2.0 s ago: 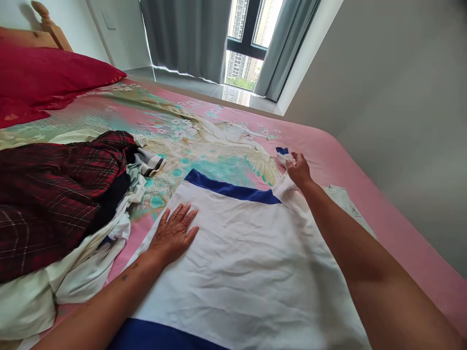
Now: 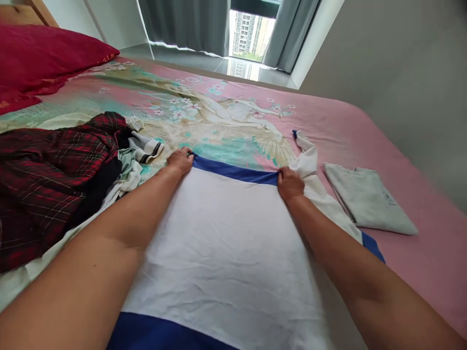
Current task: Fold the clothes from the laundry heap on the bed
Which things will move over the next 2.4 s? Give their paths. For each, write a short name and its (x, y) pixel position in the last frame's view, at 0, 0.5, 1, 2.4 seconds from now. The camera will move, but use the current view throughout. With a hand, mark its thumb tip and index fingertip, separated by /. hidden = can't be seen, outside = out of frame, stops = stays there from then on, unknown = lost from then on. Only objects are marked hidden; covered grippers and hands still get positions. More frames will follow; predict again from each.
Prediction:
white long-sleeved shirt with blue trim: (237, 248) (247, 250) (252, 257) (282, 310)
left hand: (194, 155)/(191, 151) (197, 204)/(199, 186) unknown
right hand: (280, 172)/(279, 169) (307, 218)/(314, 205) (338, 242)/(345, 226) outside

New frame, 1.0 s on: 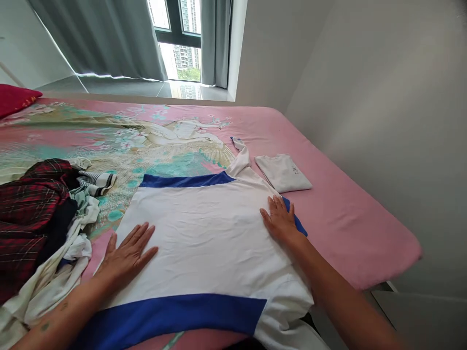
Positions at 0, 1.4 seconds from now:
white long-sleeved shirt with blue trim: (212, 243) (220, 260)
right hand: (262, 211)/(268, 200) outside/(306, 340)

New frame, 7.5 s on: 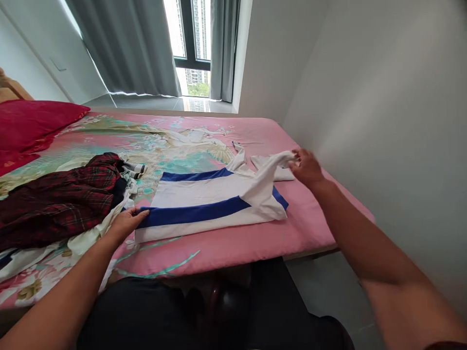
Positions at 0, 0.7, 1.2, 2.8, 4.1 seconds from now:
white long-sleeved shirt with blue trim: (215, 197) (218, 199) (217, 201) (223, 204) (223, 203)
left hand: (152, 212)/(147, 215) (155, 231)/(145, 236) (152, 236)/(144, 242) (148, 239)/(141, 240) (172, 228)/(175, 223)
right hand: (291, 163)/(291, 155) (273, 214)/(273, 214) (277, 221)/(279, 220) (278, 223)/(280, 226) (256, 235)/(253, 223)

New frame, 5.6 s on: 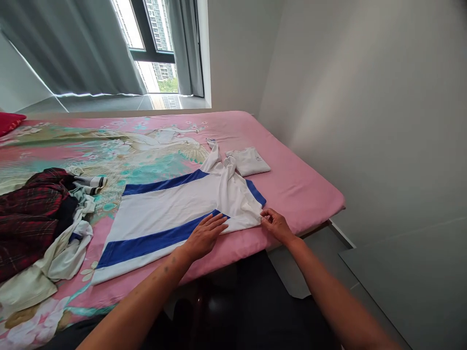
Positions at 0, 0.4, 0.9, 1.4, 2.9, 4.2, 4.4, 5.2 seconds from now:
white long-sleeved shirt with blue trim: (190, 209) (192, 207) (193, 207) (190, 206) (202, 210) (194, 213) (198, 214) (199, 211)
left hand: (217, 232)/(230, 227) (226, 223)/(228, 210) (218, 222)/(216, 207) (215, 193)/(216, 189) (227, 215)/(223, 202) (173, 239)/(168, 237) (154, 247)/(158, 239) (134, 265)/(136, 262)
right hand: (263, 219)/(260, 215) (266, 216)/(263, 216) (232, 220)/(222, 221) (226, 223)/(217, 211) unknown

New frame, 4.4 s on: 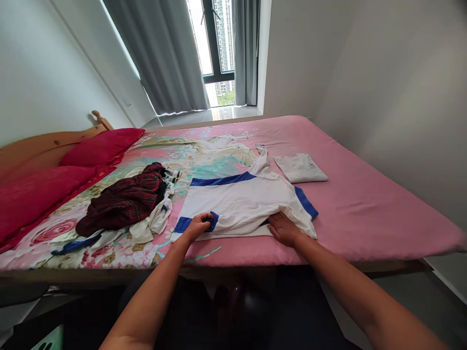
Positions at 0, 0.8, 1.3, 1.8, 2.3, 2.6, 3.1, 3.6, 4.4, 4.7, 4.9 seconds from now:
left hand: (210, 224)/(213, 219) (197, 233)/(198, 231) (203, 221)/(200, 218) (207, 212)/(204, 214) (215, 172)/(214, 173) (251, 154)/(250, 157) (198, 205)/(201, 194) unknown
right hand: (269, 226)/(264, 216) (269, 227)/(264, 216) (269, 227)/(264, 217) (269, 226)/(264, 216) (269, 225)/(262, 213) (270, 225)/(262, 211) (270, 227)/(263, 213) (269, 227)/(266, 219) (270, 233)/(269, 228) (276, 238)/(273, 227) (273, 243)/(270, 230)

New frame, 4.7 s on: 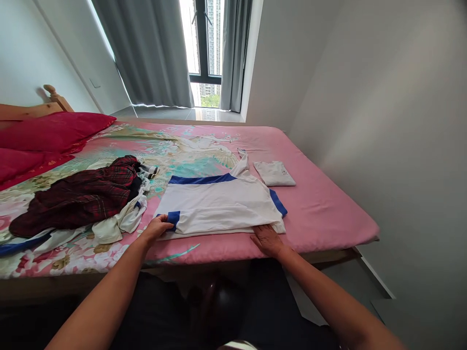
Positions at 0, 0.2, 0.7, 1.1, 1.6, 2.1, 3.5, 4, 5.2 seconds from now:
left hand: (175, 226)/(174, 220) (177, 230)/(176, 227) (176, 237)/(166, 241) (181, 221)/(175, 227) (225, 163)/(223, 172) (221, 158)/(218, 165) (177, 216)/(176, 221) (180, 217)/(180, 220) (174, 217)/(174, 217)
right hand: (251, 235)/(250, 226) (249, 240)/(246, 228) (249, 242)/(246, 229) (249, 242)/(246, 229) (244, 244)/(240, 228) (235, 228)/(232, 214) (237, 233)/(235, 217) stops

